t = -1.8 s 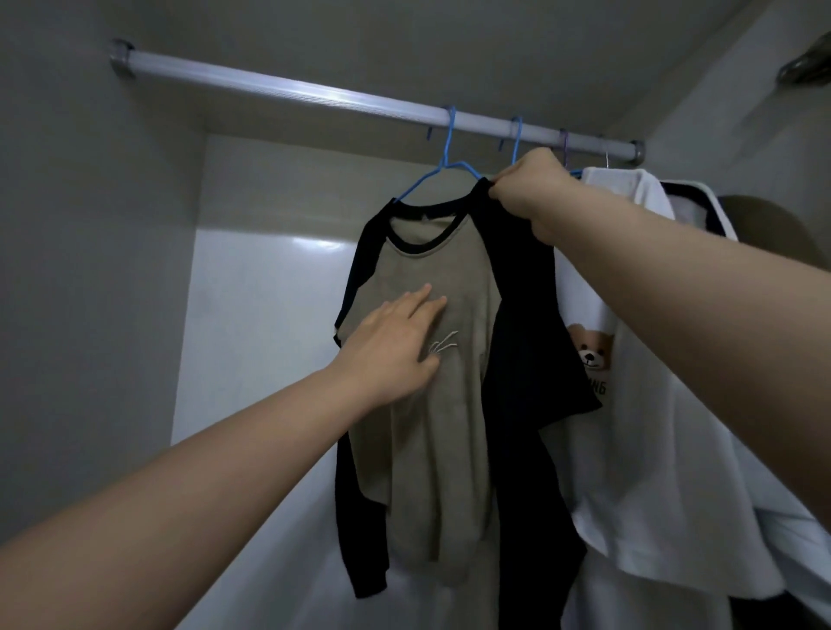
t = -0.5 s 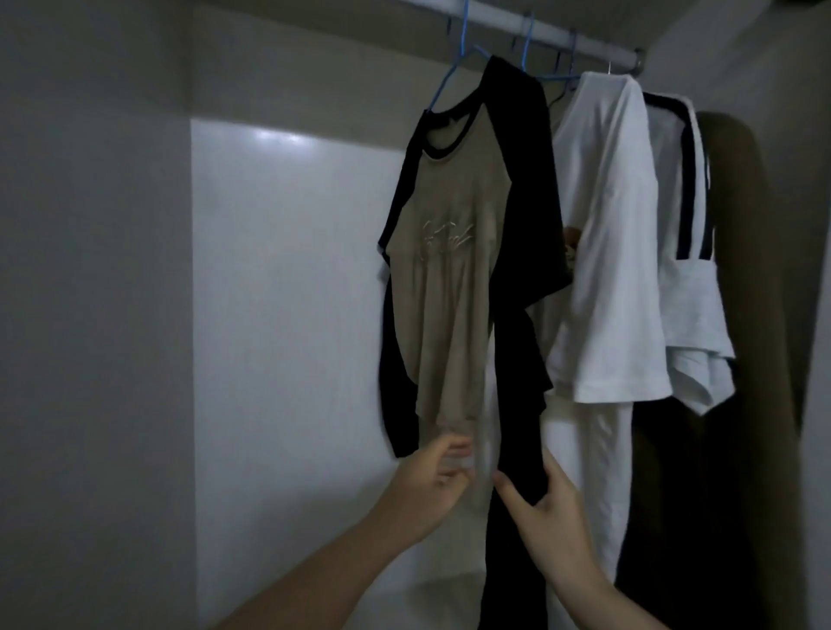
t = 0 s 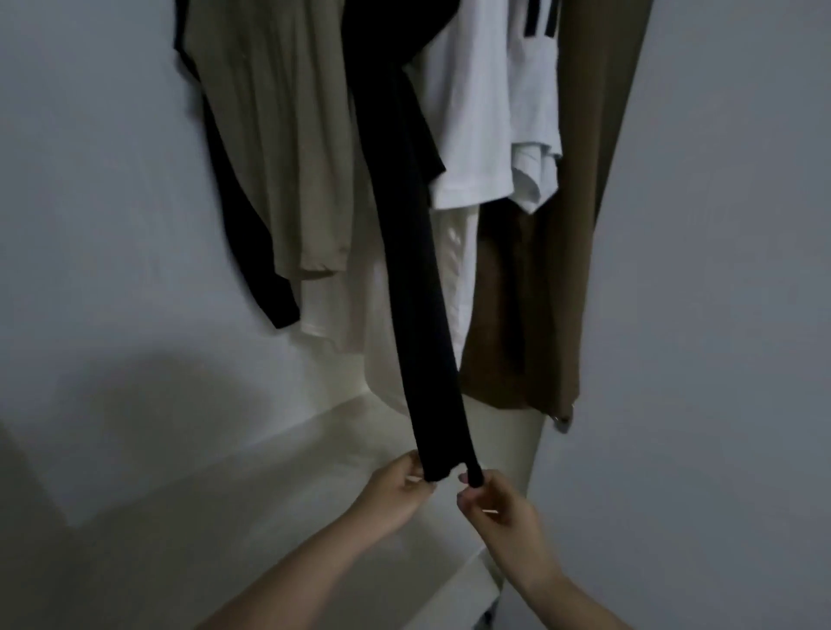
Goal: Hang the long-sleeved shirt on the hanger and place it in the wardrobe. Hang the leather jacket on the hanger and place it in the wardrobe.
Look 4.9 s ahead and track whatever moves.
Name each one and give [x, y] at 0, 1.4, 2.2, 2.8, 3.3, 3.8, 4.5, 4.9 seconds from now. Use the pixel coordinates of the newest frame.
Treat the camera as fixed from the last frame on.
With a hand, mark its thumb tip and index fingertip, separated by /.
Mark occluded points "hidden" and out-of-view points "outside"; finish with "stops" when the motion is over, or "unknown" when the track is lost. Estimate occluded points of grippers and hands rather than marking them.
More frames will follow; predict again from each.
left hand: [439, 475]/[444, 465] outside outside outside outside outside outside outside

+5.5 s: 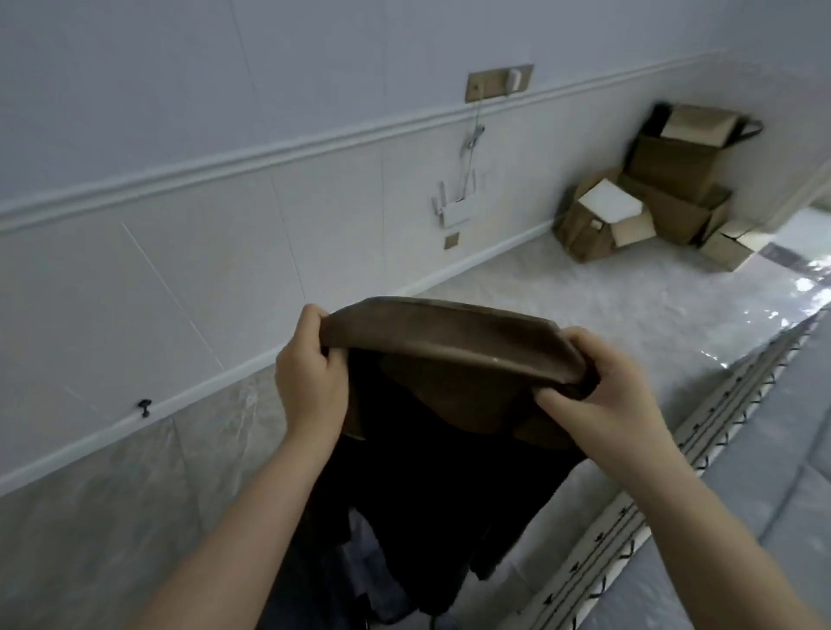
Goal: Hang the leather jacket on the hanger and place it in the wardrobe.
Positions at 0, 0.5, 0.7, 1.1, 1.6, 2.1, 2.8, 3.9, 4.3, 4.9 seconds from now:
brown leather jacket: [441, 435] [503, 460] [569, 487] outside outside outside outside outside outside outside
left hand: [327, 341]/[332, 342] [452, 282]/[443, 307] [529, 275]/[519, 313] outside unknown
right hand: [538, 388]/[528, 357] [793, 467]/[758, 534] outside unknown

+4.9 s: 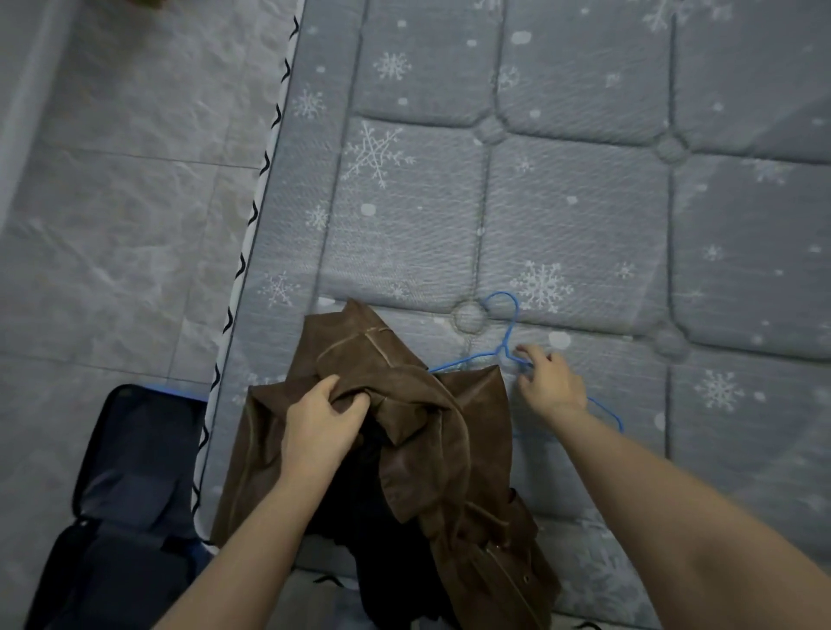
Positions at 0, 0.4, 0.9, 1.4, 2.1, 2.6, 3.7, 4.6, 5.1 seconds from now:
brown leather jacket: [390, 468] [387, 492] [318, 629] outside outside outside outside outside hidden
blue wire hanger: [504, 368] [511, 406] [589, 570] outside outside outside hidden hidden hidden
left hand: [361, 392]/[351, 384] [327, 420]/[311, 411] [162, 430]/[171, 403] [151, 391]/[175, 390] [116, 400]/[171, 366] [114, 498]/[175, 475] unknown
right hand: [520, 374]/[519, 353] [493, 376]/[517, 401] [570, 517]/[570, 482] outside/[625, 575] outside [225, 616]/[214, 536] outside [778, 624]/outside unknown

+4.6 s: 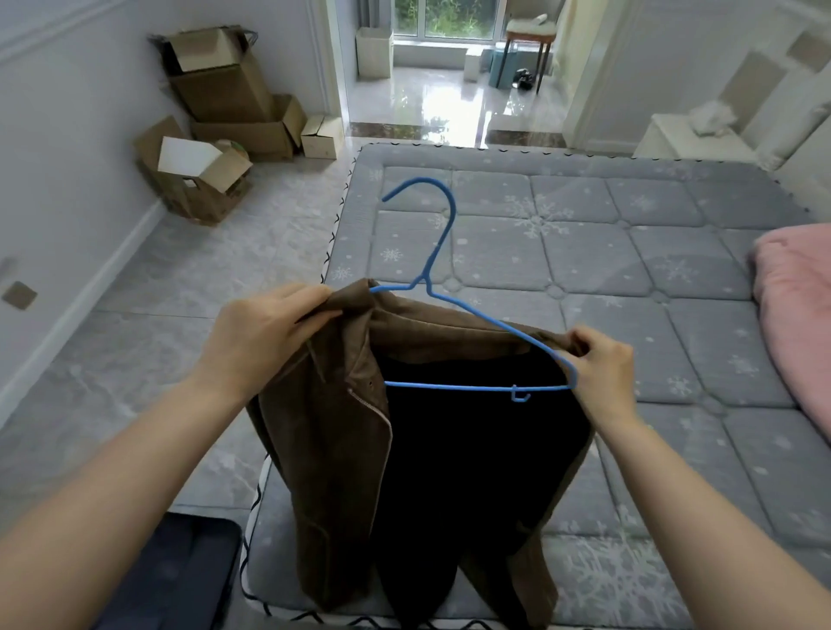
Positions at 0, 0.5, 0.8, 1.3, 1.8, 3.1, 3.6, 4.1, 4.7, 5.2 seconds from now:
brown leather jacket: [415, 448] [419, 395] [419, 389] [386, 364] [339, 341] [340, 547] hidden hidden hidden hidden
blue wire hanger: [431, 318] [424, 229] [457, 228] [407, 204] [390, 112] [56, 227] hidden hidden hidden hidden
left hand: [334, 306]/[331, 302] [311, 231]/[302, 209] [387, 284]/[372, 286] [319, 255]/[319, 250] [161, 175]/[154, 129] unknown
right hand: [548, 345]/[572, 360] [537, 265]/[560, 268] [554, 224]/[552, 216] [483, 286]/[461, 265] [508, 139]/[526, 167] [351, 209]/[329, 251] [111, 505]/[63, 514] unknown

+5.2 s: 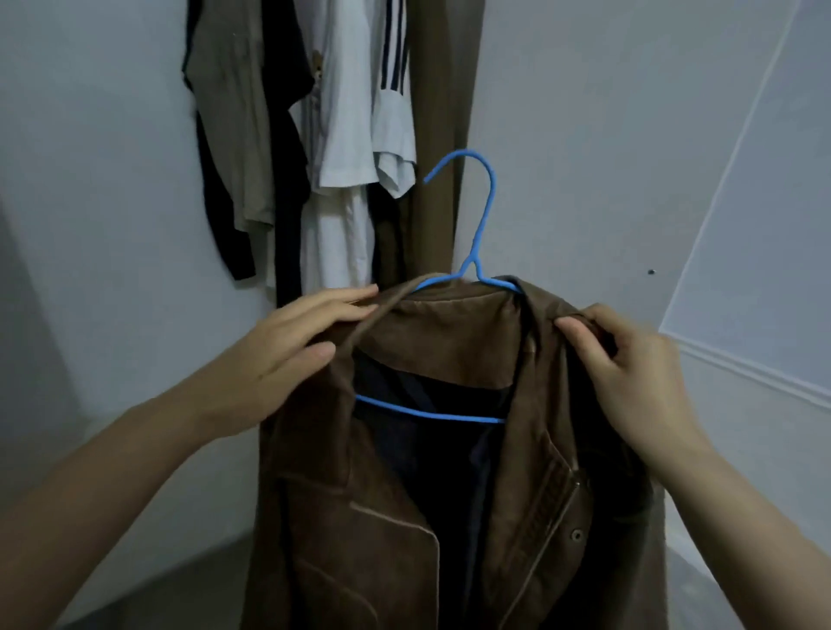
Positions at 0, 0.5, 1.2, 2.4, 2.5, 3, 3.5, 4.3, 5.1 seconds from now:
brown leather jacket: [454, 468] [383, 376] [271, 220] [279, 81] [267, 85] [230, 105] [169, 130] [182, 214] [208, 204]
blue wire hanger: [467, 275] [365, 172] outside outside outside outside outside hidden hidden
left hand: [341, 334]/[377, 304] [262, 214]/[246, 215] [99, 18]/[87, 28] outside outside [196, 92]/[178, 60] [147, 202]/[168, 200] [209, 402]/[211, 398] [164, 607]/[176, 564]
right hand: [562, 322]/[565, 343] [451, 218]/[464, 249] [247, 14]/[275, 29] outside outside outside [191, 236]/[231, 204] [267, 439]/[255, 416] [321, 582]/[307, 548]

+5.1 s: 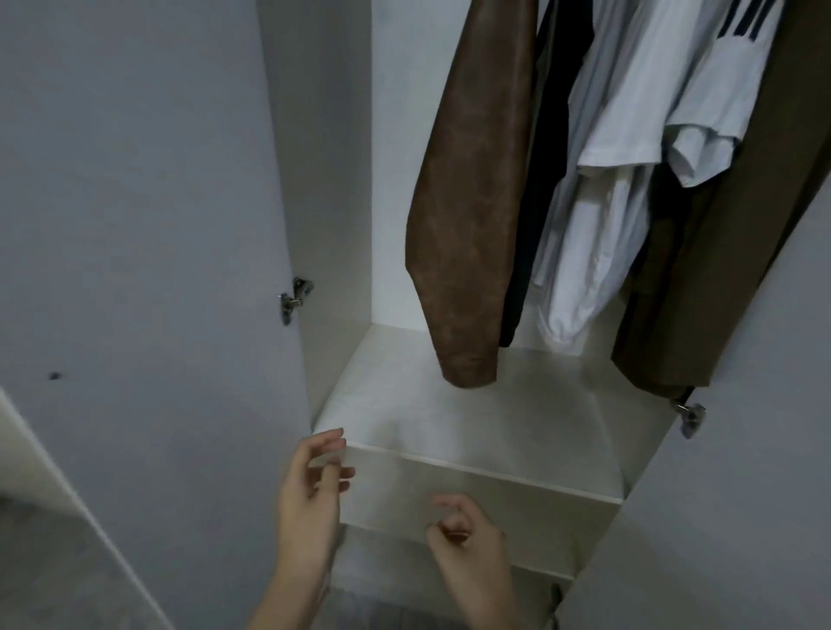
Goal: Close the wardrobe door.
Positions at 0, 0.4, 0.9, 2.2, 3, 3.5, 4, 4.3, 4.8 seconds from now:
cream wardrobe door with black handle: [143, 286] [143, 286] [143, 286] [238, 206] [329, 175] [225, 119] stops
cream wardrobe door with black handle: [740, 481] [740, 481] [740, 481] [740, 481] [740, 481] [740, 481] [740, 481] outside [811, 266]
left hand: [328, 458]/[342, 436] [62, 496]/[75, 455] outside [312, 382]/[310, 354] [496, 323]/[464, 257] [570, 273]/[588, 197] outside outside outside
right hand: [429, 533]/[427, 496] [275, 547]/[272, 526] [181, 530]/[189, 487] [342, 480]/[346, 443] [597, 435]/[608, 387] [824, 370]/outside outside outside outside/[830, 302]

